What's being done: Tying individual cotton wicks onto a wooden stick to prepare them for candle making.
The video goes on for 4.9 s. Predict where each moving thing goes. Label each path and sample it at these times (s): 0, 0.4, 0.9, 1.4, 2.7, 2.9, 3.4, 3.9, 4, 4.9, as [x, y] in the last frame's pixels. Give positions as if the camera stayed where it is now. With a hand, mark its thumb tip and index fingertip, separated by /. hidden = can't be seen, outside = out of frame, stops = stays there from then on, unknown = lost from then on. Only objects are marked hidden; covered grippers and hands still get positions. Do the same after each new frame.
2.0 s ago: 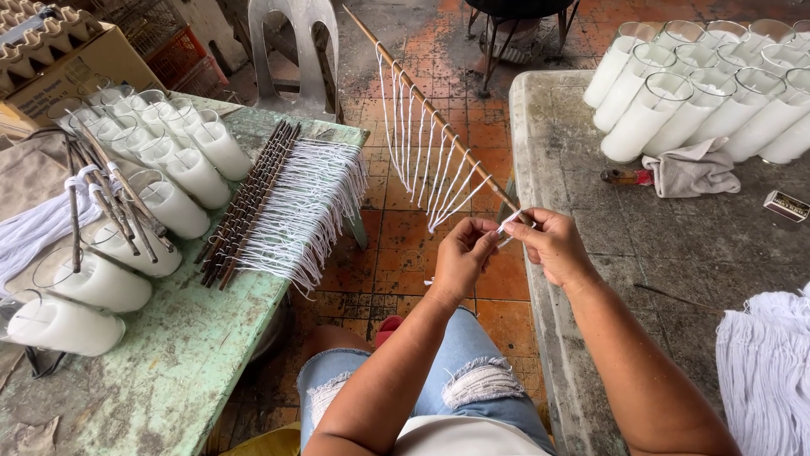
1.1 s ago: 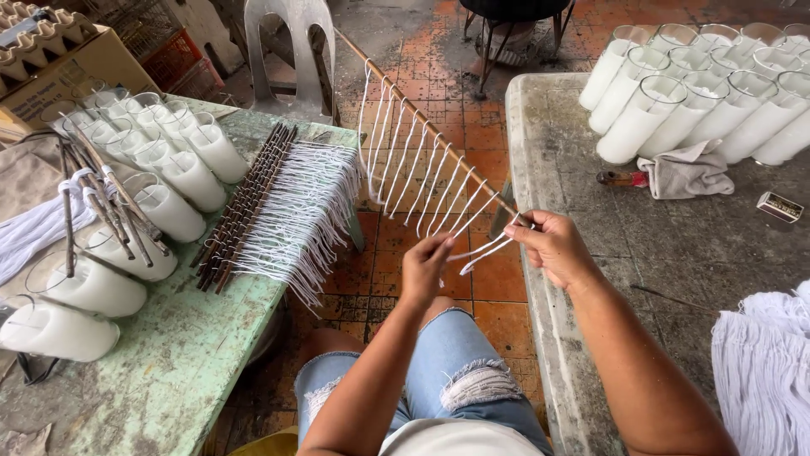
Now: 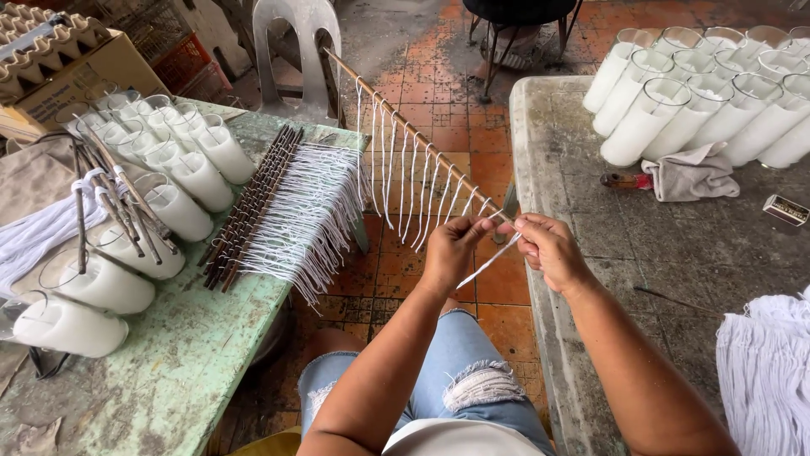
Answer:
wooden stick with spaced hanging wicks: [424, 142] [461, 129] [439, 151] [414, 146] [450, 105] [453, 107] [445, 91] [406, 166] [406, 168] [404, 205]
left hand: [499, 218]/[500, 223] [412, 295]/[413, 293] [503, 217]/[508, 220] [485, 198]/[493, 215] [505, 244]/[509, 244] [510, 272]/[516, 272] [406, 313]/[418, 307] [249, 190]/[248, 162] [255, 196]/[253, 166] [265, 238]/[268, 238]
right hand: [521, 220]/[507, 226] [550, 212]/[539, 193] [527, 227]/[516, 206] [504, 233]/[506, 231] [537, 204]/[536, 237] [558, 205]/[563, 240] [627, 135]/[653, 161] [555, 154]/[580, 173] [548, 156]/[574, 174] [527, 175]/[529, 183]

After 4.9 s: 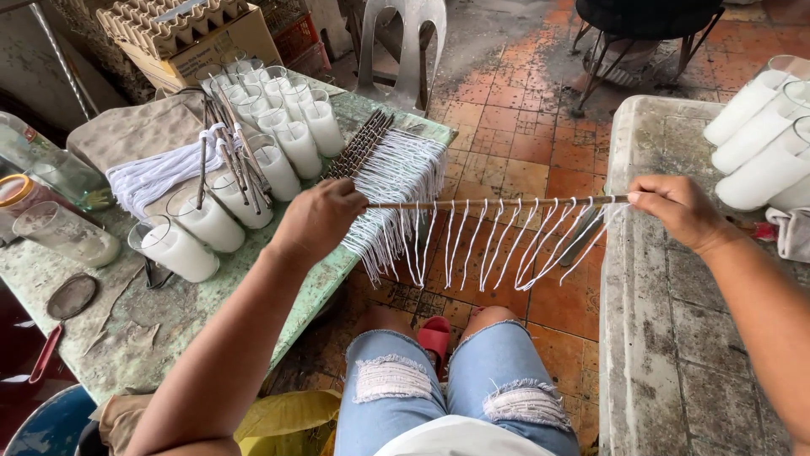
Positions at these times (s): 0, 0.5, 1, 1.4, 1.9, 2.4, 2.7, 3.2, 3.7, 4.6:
wooden stick with spaced hanging wicks: [491, 203] [463, 209] [469, 188] [483, 183] [367, 164] [358, 177] [356, 175] [355, 176] [350, 185] [350, 185]
dark stick with a bunch of white wicks: [204, 152] [204, 152] [204, 152] [204, 152] [204, 152] [204, 152] [204, 152] [204, 152] [198, 134] [444, 64]
left hand: [359, 208]/[362, 209] [363, 264]/[358, 279] [377, 255]/[376, 269] [396, 246]/[393, 264] [325, 220]/[322, 231] [321, 226]/[316, 235] [310, 228]/[314, 229] [324, 229]/[315, 227] [181, 177]/[188, 169] [437, 197]/[444, 188]
right hand: [632, 195]/[633, 203] [608, 203]/[619, 189] [619, 202]/[633, 193] [619, 202]/[632, 193] [615, 200]/[629, 190] [612, 200]/[627, 188] [613, 202]/[627, 190] [612, 203]/[621, 194] [607, 202]/[616, 194] [488, 167]/[473, 152]

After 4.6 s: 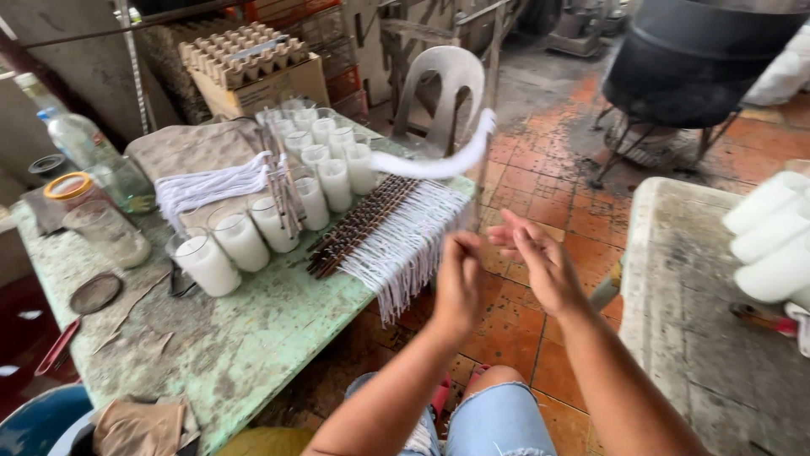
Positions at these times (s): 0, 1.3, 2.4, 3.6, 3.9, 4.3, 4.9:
dark stick with a bunch of white wicks: [487, 133] [514, 233] [523, 177] [520, 246] [518, 245] [521, 251] [516, 237]
left hand: [469, 251]/[477, 244] [535, 268]/[545, 272] [567, 305]/[566, 299] [446, 210]/[444, 210] [420, 196]/[418, 195] [427, 231]/[423, 217] [572, 321]/[576, 303]
right hand: [521, 231]/[507, 214] [631, 312]/[635, 294] [584, 296]/[580, 300] [612, 320]/[606, 308] [613, 323]/[608, 306] [617, 324]/[609, 318] [593, 313]/[587, 308]

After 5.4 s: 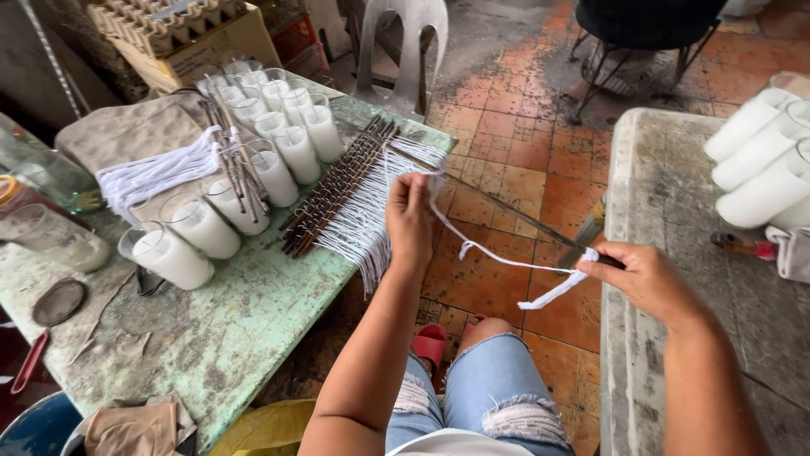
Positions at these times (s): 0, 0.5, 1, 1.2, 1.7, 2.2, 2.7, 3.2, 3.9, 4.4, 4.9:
dark stick with a bunch of white wicks: [494, 199] [493, 199] [503, 185] [501, 182] [496, 192] [496, 193] [517, 175] [511, 155] [495, 163] [499, 160] [491, 180]
left hand: [422, 180]/[428, 186] [403, 180]/[405, 170] [490, 297]/[491, 291] [569, 275]/[572, 262] [477, 196]/[480, 204] [416, 173]/[417, 182] [449, 302]/[444, 315] [589, 261]/[581, 253] [545, 229]/[553, 231] [566, 262]/[566, 259] [528, 217]/[528, 223]
right hand: [583, 268]/[578, 264] [598, 270]/[590, 263] [588, 265]/[585, 250] [585, 264]/[578, 258] [586, 264]/[580, 259] [592, 269]/[584, 257] [594, 261]/[590, 257] [589, 250]/[591, 258] [584, 254]/[583, 259] [582, 255]/[579, 257] [577, 262]/[578, 266]

